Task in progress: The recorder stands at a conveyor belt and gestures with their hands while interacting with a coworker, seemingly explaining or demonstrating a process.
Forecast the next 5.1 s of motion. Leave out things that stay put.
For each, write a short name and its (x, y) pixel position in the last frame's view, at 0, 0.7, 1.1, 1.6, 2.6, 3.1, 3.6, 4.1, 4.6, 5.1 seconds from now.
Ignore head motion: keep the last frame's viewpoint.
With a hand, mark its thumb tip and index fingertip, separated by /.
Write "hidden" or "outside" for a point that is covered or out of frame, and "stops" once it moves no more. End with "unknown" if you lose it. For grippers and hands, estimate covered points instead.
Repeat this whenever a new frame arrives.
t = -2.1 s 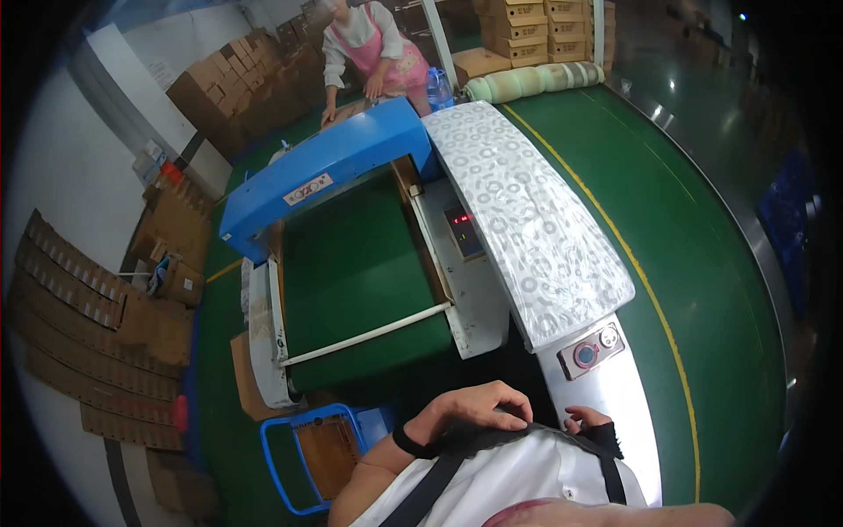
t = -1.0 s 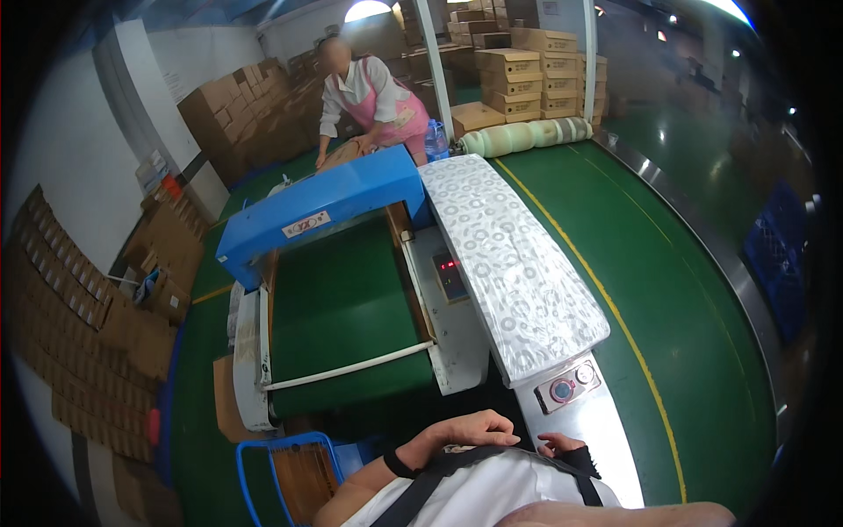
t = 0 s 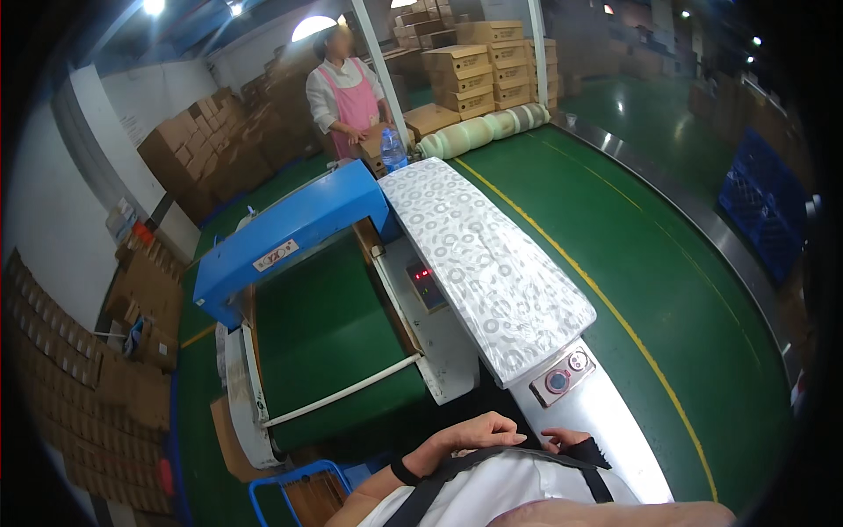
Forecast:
small white packet: hidden hidden hidden hidden hidden hidden hidden (800, 284) (755, 304) (708, 319)
left hand: (519, 440)/(500, 446) (528, 432)/(524, 433) (541, 434)/(550, 425) (458, 263)/(507, 261) (513, 430)/(510, 437) (518, 433)/(509, 440) (575, 401)/(591, 405) (591, 332)/(621, 350) (566, 434)/(565, 437) (543, 377)/(555, 380)
right hand: (545, 445)/(545, 433) (546, 441)/(547, 427) (559, 438)/(561, 422) (562, 353)/(548, 341) (546, 443)/(538, 436) (542, 440)/(536, 435) (652, 376)/(647, 355) (804, 268)/(805, 246) (567, 421)/(556, 412) (592, 388)/(583, 376)

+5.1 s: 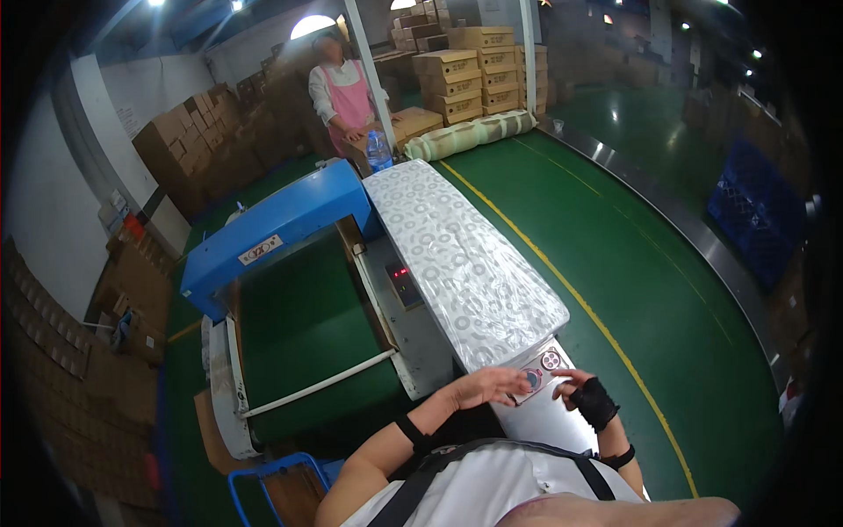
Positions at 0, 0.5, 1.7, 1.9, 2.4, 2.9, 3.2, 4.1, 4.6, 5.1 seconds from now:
small white packet: (688, 325) (644, 334) (577, 390) (596, 377) (644, 335) (702, 314) hidden hidden hidden hidden
left hand: (513, 376)/(527, 380) (462, 298)/(489, 296) (471, 346)/(490, 355) (479, 335)/(505, 347) (455, 321)/(491, 329) (452, 328)/(488, 337) (448, 329)/(488, 338) (420, 310)/(468, 311) (444, 329)/(485, 338) (494, 330)/(528, 351)
right hand: (564, 389)/(556, 377) (648, 324)/(645, 309) (571, 380)/(571, 375) (542, 375)/(540, 361) (649, 323)/(647, 320) (708, 293)/(705, 281) (664, 276)/(657, 255) (589, 303)/(578, 291) (576, 354)/(573, 356) (621, 419)/(620, 410)

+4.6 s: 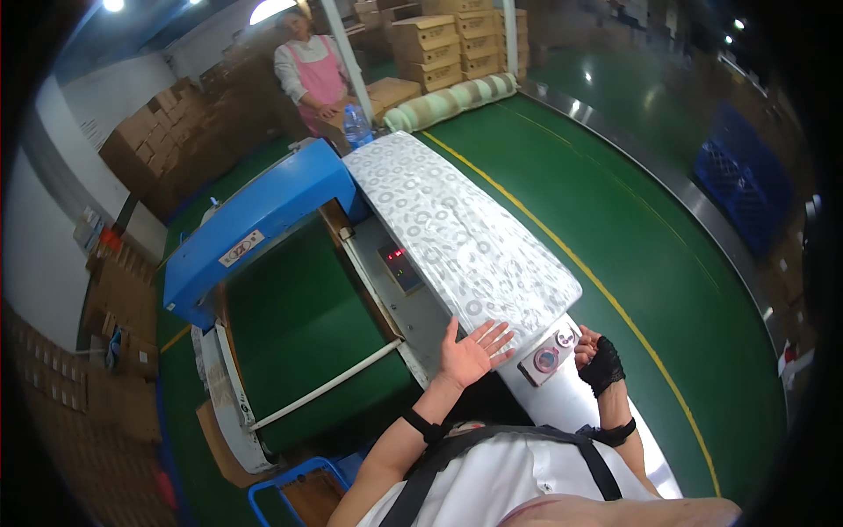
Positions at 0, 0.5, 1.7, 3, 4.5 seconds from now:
left hand: (453, 319)/(496, 323) (505, 313)/(540, 329) (439, 422)/(436, 436) (436, 420)/(430, 432) (434, 420)/(429, 431)
right hand: (589, 328)/(587, 331) (632, 384)/(630, 375) (546, 327)/(541, 320) (542, 329)/(543, 320) (541, 339)/(538, 333)

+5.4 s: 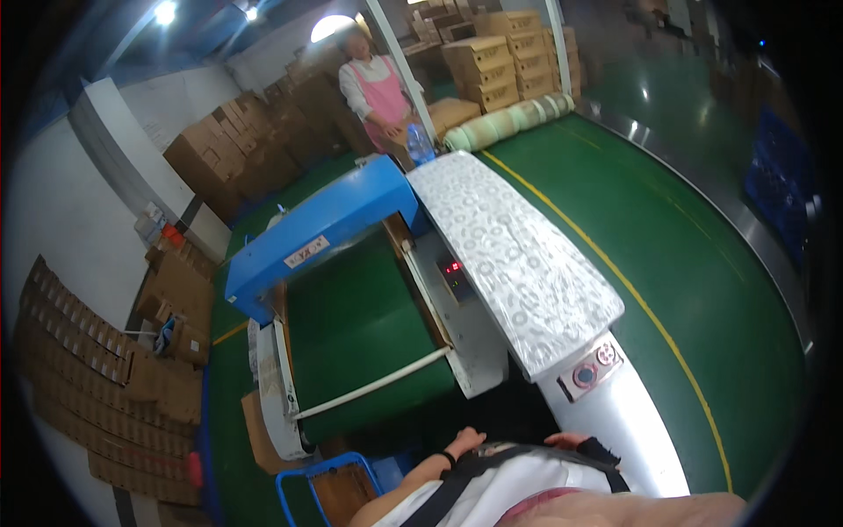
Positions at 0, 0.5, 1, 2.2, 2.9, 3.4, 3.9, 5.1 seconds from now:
left hand: (486, 435)/(476, 444) (478, 435)/(470, 444) (486, 423)/(477, 430) (510, 439)/(499, 440) (516, 467)/(505, 468) (498, 460)/(489, 461) (478, 438)/(472, 441) (462, 253)/(511, 244)
right hand: (547, 447)/(542, 446) (543, 440)/(541, 438) (549, 437)/(549, 431) (590, 476)/(595, 460) (597, 494)/(597, 480) (568, 468)/(566, 460) (546, 445)/(543, 433) (531, 324)/(521, 276)

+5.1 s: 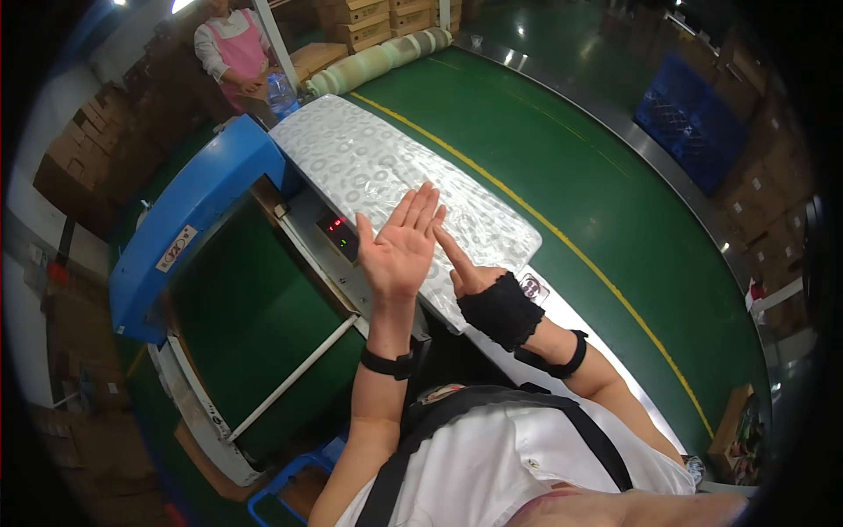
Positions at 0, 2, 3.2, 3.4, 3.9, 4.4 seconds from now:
left hand: (359, 212)/(418, 189) (451, 293)/(477, 304) (359, 268)/(415, 256) unknown
right hand: (462, 282)/(442, 228) (492, 364)/(481, 347) (439, 323)/(419, 285) (431, 308)/(414, 268) (431, 314)/(410, 278) (447, 318)/(438, 289)

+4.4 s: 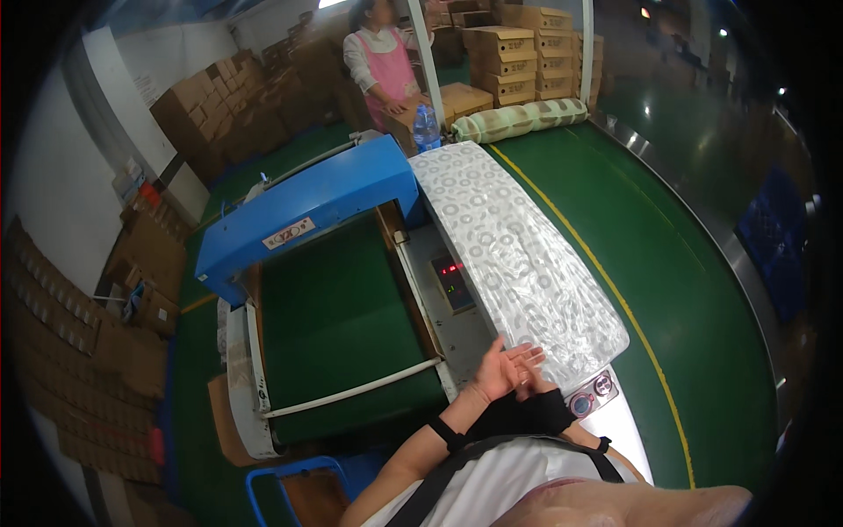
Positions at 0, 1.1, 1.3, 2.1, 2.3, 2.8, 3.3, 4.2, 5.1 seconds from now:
small white packet: hidden (552, 397) (548, 406) (524, 410) (533, 406) (447, 394) (445, 454) (443, 448) (461, 441)
left hand: (501, 336)/(533, 344) (553, 391)/(555, 396) (550, 396)/(552, 402) (527, 405)/(526, 412) (532, 402)/(526, 408) (446, 392)/(446, 396) (447, 450)/(443, 456) (444, 449)/(439, 454) (462, 438)/(455, 443)
right hand: (523, 389)/(525, 361) (560, 394)/(561, 385) (556, 401)/(558, 395) (695, 479)/(698, 481) (688, 498)/(689, 493) (707, 411)/(692, 408) (610, 377)/(605, 380) (577, 390)/(576, 392) (597, 419)/(593, 419)

